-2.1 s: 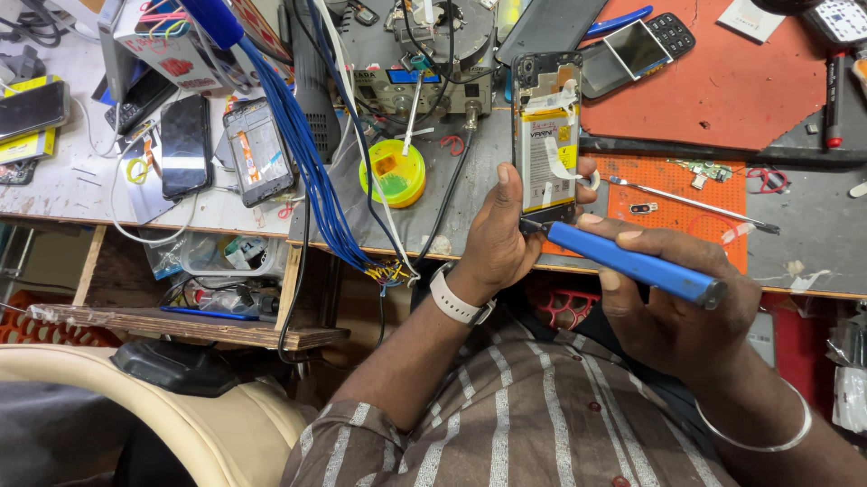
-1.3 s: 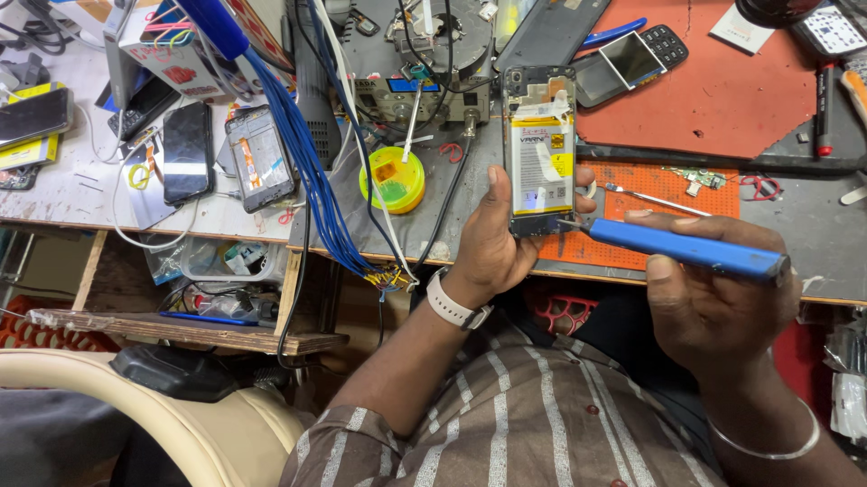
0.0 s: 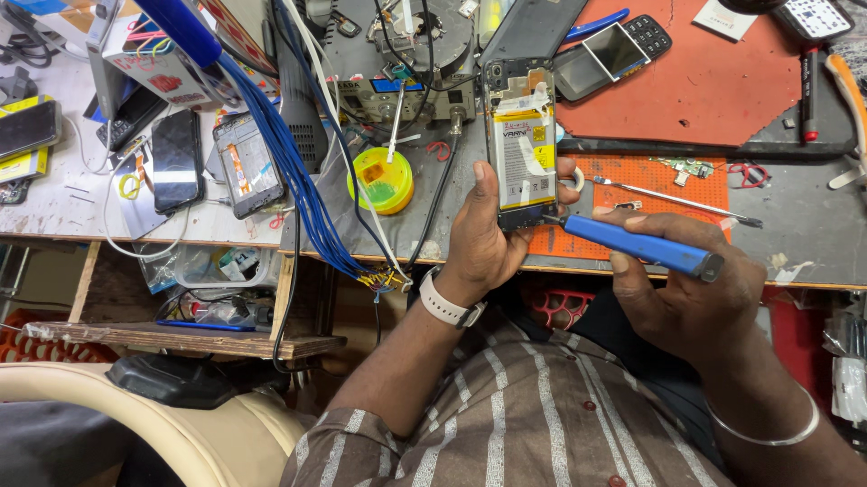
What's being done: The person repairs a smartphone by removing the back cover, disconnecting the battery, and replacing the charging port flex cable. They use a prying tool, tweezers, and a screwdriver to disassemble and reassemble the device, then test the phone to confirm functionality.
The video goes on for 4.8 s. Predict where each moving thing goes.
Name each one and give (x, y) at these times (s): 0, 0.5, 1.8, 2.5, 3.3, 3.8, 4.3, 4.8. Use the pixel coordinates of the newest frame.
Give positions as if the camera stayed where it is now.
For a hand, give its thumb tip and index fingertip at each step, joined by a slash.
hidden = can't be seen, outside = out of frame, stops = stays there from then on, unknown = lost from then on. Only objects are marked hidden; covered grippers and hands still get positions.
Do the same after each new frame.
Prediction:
opened smartphone with yellow-edged battery: (523, 145) (551, 185) (608, 229) (616, 298) (633, 212) (632, 219) (700, 191) (676, 162)
blue electric screwdriver: (637, 245) (684, 317) (796, 375) (845, 242) outside stops
small black phone speaker module: (527, 216) (554, 259) (611, 303) (621, 367) (636, 283) (638, 288) (701, 272) (678, 242)
left hand: (474, 164)/(543, 145) (500, 206)/(570, 185) (559, 249)/(631, 225) (561, 317)/(634, 290) (582, 236)/(656, 214) (586, 238)/(654, 211) (664, 224)/(715, 207) (637, 194)/(688, 181)
right hand: (615, 259)/(638, 231) (647, 291)/(666, 267) (766, 349)/(791, 324) (831, 262)/(857, 233) (675, 304)/(682, 284) (681, 312)/(701, 285) (713, 290)/(742, 257) (695, 270)/(715, 232)

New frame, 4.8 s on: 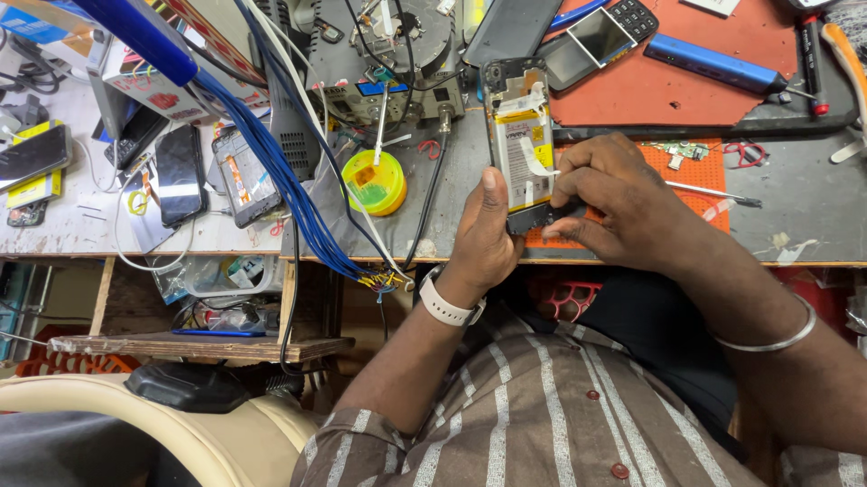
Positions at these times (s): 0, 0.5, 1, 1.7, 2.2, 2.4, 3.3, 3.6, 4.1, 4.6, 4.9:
opened smartphone with yellow-edged battery: (522, 145) (511, 123) (513, 114) (502, 111) (503, 115) (505, 111) (498, 112) (495, 110) (492, 112) (489, 106) (482, 104)
blue electric screwdriver: (715, 65) (715, 65) (715, 65) (675, 36) (640, 148) (600, 152) (563, 159) (554, 153) (542, 151) (670, 50) (671, 22)
small black phone speaker module: (530, 218) (520, 197) (522, 188) (514, 177) (513, 182) (511, 183) (505, 184) (502, 181) (498, 183) (498, 172) (492, 167)
left hand: (483, 175)/(543, 162) (490, 154)/(548, 138) (495, 144)/(547, 130) (467, 133)/(528, 115) (469, 139)/(527, 128) (474, 136)/(538, 137) (466, 148)/(527, 140) (463, 145)/(523, 135) (461, 145)/(520, 138) (456, 134)/(515, 116) (443, 126)/(504, 106)
right hand: (546, 243)/(560, 207) (529, 205)/(540, 183) (530, 197)/(540, 176) (702, 65)/(710, 13) (645, 164)/(625, 144) (617, 184)/(599, 156) (580, 188)/(570, 162) (577, 186)/(572, 158) (574, 188)/(567, 161) (700, 98)/(712, 76) (672, 43)/(700, 11)

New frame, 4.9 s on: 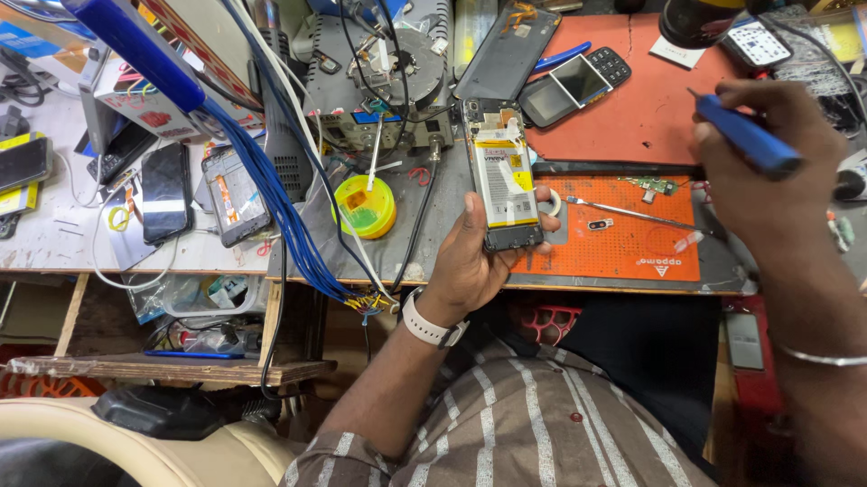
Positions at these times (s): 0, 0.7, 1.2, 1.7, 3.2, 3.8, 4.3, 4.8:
opened smartphone with yellow-edged battery: (503, 174) (495, 173) (487, 176) (486, 181) (475, 192) (477, 198) (474, 206) (473, 209)
blue electric screwdriver: (744, 133) (607, 182) stops
small black phone speaker module: (513, 237) (507, 233) (498, 234) (536, 198) (582, 252) (563, 243) (556, 270) (537, 309)
thin metal prying tool: (642, 216) (642, 216) (642, 216) (642, 216) (590, 229) hidden hidden (607, 264)
left hand: (464, 197)/(524, 175) (456, 194)/(519, 175) (452, 196)/(512, 175) (450, 200)/(512, 176) (441, 212)/(498, 183) (438, 219)/(498, 189) (436, 227)/(496, 198) (433, 232)/(494, 206)
right hand: (696, 122)/(726, 96) (597, 191)/(595, 151) (519, 250)/(523, 230) (560, 190)/(557, 188) (612, 241)/(619, 231) (596, 241)/(581, 241) (577, 282)/(562, 246) (554, 309)/(526, 286)

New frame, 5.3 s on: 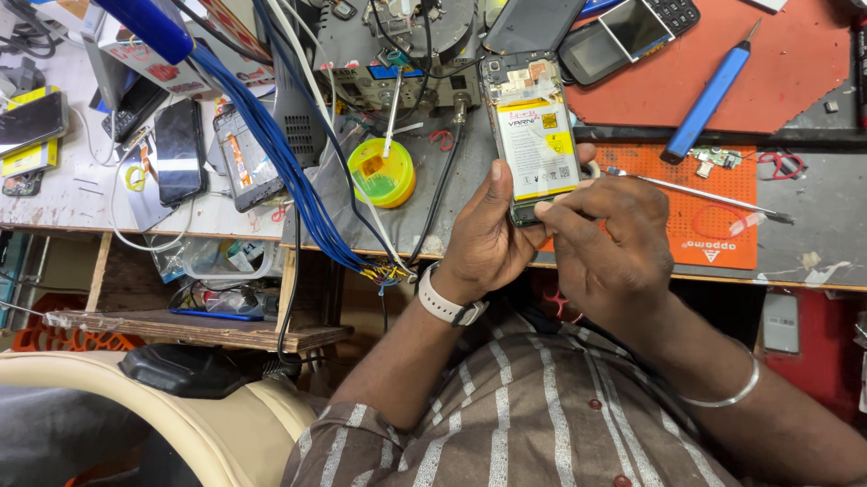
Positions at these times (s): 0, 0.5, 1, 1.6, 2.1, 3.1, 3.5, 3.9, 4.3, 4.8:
opened smartphone with yellow-edged battery: (532, 138) (529, 136) (529, 134) (525, 132) (523, 120) (537, 135) (541, 141) (538, 141) (534, 140) (554, 152)
small black phone speaker module: (535, 212) (533, 210) (528, 213) (519, 209) (527, 195) (530, 216) (533, 222) (536, 219) (539, 217) (639, 190)
left hand: (492, 162)/(553, 136) (490, 163)/(551, 132) (487, 165)/(562, 150) (483, 163)/(561, 159) (484, 154)/(556, 144) (486, 166)/(569, 148) (489, 171)/(552, 157) (495, 172)/(552, 161) (495, 166)/(556, 154) (532, 167)/(560, 153)
right hand: (554, 221)/(546, 209) (554, 221)/(543, 210) (561, 229)/(538, 220) (534, 231)/(522, 209) (544, 239)/(520, 205) (543, 235)/(550, 208) (544, 240)/(560, 211) (547, 238)/(560, 209) (557, 231)/(558, 205) (658, 200)/(651, 183)

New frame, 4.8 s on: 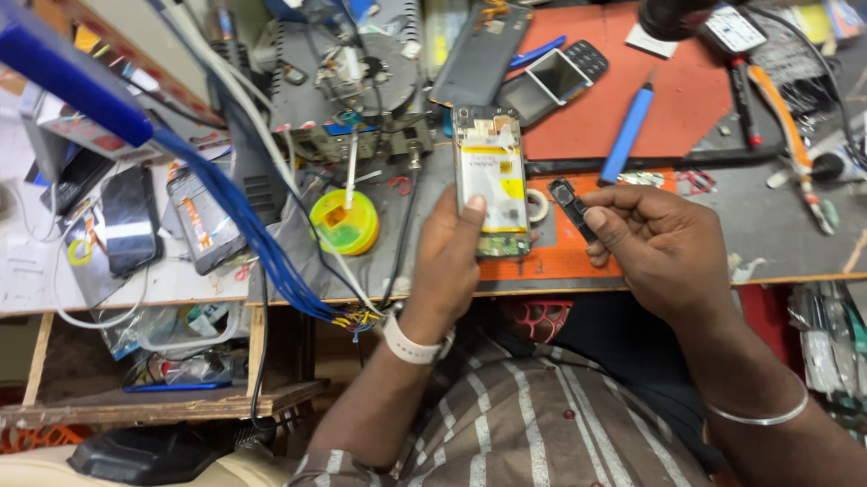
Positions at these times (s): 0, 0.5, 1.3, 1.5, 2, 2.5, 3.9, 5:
opened smartphone with yellow-edged battery: (492, 183) (494, 116) (515, 126) stops
small black phone speaker module: (573, 208) (584, 234) (560, 230) (572, 235) (585, 237) (566, 237) stops
thin metal prying tool: (631, 210) (631, 210) (639, 214) (648, 218) (769, 227) (691, 281) (687, 228) (702, 263)
left hand: (477, 197)/(501, 182) (478, 156)/(471, 125) (565, 246)/(552, 199) (572, 256)/(558, 214) (579, 256)/(578, 226) (558, 248)/(559, 227) (550, 248)/(558, 237) (555, 248)/(561, 234)
right hand: (590, 216)/(583, 201) (611, 255)/(600, 235) (687, 225)/(681, 209) (709, 236)/(699, 216) (692, 229)/(692, 223) (617, 251)/(626, 241) (612, 240)/(606, 232) (605, 245)/(606, 236)

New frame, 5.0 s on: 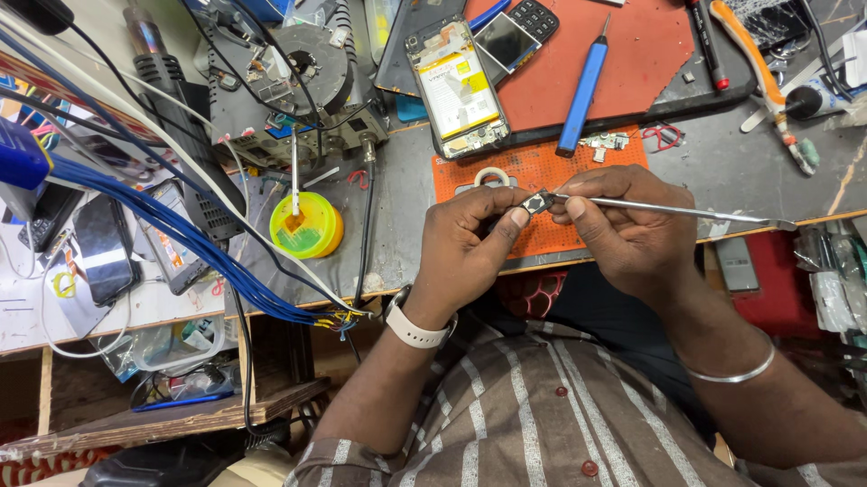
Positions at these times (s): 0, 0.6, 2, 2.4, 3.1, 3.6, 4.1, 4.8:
small black phone speaker module: (534, 204) (532, 208) (528, 202) (529, 200) (519, 201) (524, 199) (522, 188) (523, 181)
thin metal prying tool: (671, 210) (669, 210) (663, 209) (665, 202) (661, 227) (637, 214) (628, 225) (608, 268)
left hand: (523, 214)/(528, 198) (523, 219)/(527, 205) (513, 213)/(518, 197) (514, 216)/(523, 189) (516, 209)/(516, 186) (515, 206)/(521, 187) (509, 194)/(519, 181) (503, 188)/(515, 173)
right hand: (575, 204)/(575, 194) (574, 208)/(571, 199) (571, 199)/(569, 195) (572, 199)/(571, 190) (566, 217)/(578, 210) (552, 209)/(563, 202) (550, 196)/(553, 201) (562, 201)/(545, 206)

